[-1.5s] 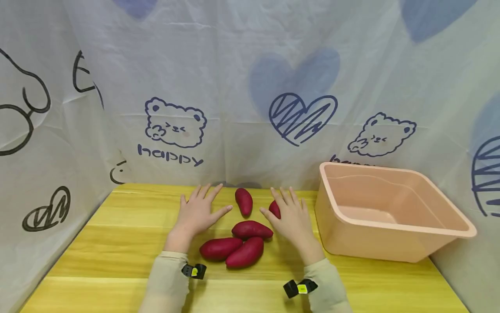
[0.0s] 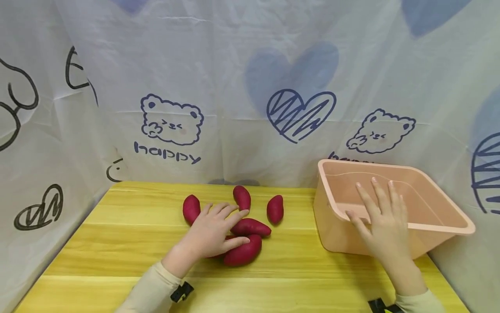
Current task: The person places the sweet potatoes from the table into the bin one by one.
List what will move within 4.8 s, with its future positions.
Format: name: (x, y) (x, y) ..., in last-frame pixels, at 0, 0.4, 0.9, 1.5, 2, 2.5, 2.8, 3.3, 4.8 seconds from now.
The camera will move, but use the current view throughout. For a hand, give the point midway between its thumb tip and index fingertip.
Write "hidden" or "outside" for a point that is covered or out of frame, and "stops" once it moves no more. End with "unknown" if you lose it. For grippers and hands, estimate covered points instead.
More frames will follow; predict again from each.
red sweet potato: (245, 251) (245, 251) (245, 251) (245, 251) (247, 251) (248, 250) (249, 250) (249, 243) (284, 195)
left hand: (247, 222) (252, 230) (257, 242) (258, 252) (256, 250) (258, 252) (259, 251) (258, 242) (288, 202)
right hand: (346, 197) (365, 201) stops

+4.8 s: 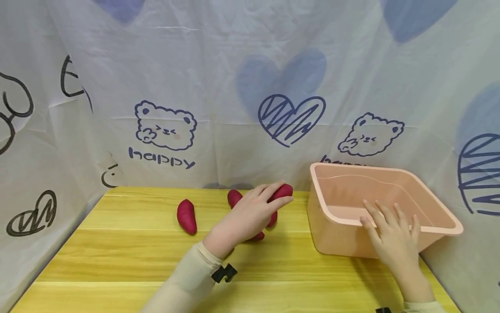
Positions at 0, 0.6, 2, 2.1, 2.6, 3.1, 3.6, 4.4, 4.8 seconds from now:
red sweet potato: (275, 197) (296, 187) (344, 172) (346, 172) (359, 177) (360, 183) (354, 185) (340, 218) (340, 218)
left hand: (279, 204) (298, 192) (343, 175) (346, 176) (356, 180) (359, 186) (353, 188) stops

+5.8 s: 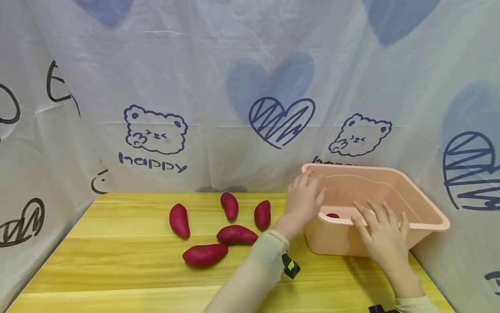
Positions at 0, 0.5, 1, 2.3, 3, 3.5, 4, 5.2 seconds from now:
red sweet potato: (263, 215) (263, 215) hidden (265, 213) (266, 205) (270, 194) (275, 181) (316, 159)
left hand: (318, 180) (291, 188) (277, 197) (267, 210) (267, 204) (270, 194) (273, 183) (313, 165)

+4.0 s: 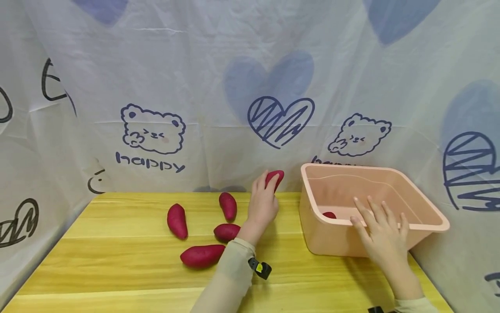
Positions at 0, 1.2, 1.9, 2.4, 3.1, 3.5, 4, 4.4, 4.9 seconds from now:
red sweet potato: (273, 181) (315, 159) (340, 175) (339, 180) (326, 209) stops
left hand: (272, 183) (312, 165) (335, 180) (335, 184) (337, 185) (336, 185) (331, 187) (322, 195) (312, 208)

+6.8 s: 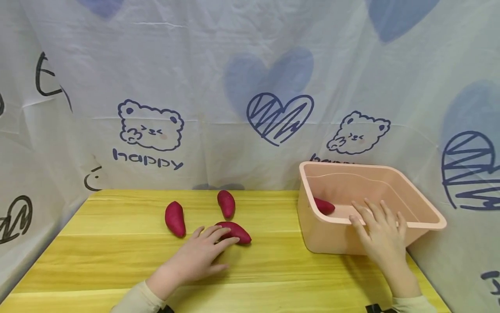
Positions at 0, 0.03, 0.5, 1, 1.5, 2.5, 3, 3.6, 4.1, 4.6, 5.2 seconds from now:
red sweet potato: (202, 254) (202, 254) (202, 254) (205, 253) (205, 254) (207, 247) (219, 237) (236, 226) (255, 213) (273, 201) (291, 190)
left hand: (233, 247) (232, 247) (222, 247) (219, 248) (217, 248) (220, 241) (232, 232) (246, 222) (263, 211) (280, 201) (296, 190)

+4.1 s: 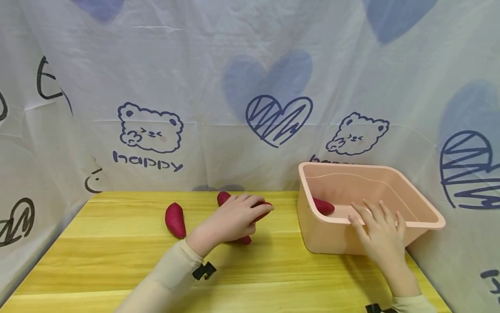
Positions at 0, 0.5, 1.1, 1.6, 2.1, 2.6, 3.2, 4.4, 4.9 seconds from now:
red sweet potato: (254, 214) (272, 202) (290, 191) (305, 184) (327, 178) (345, 181) (350, 189) hidden (335, 217)
left hand: (262, 212) (279, 201) (295, 191) (309, 184) (330, 181) (346, 183) (351, 189) unknown

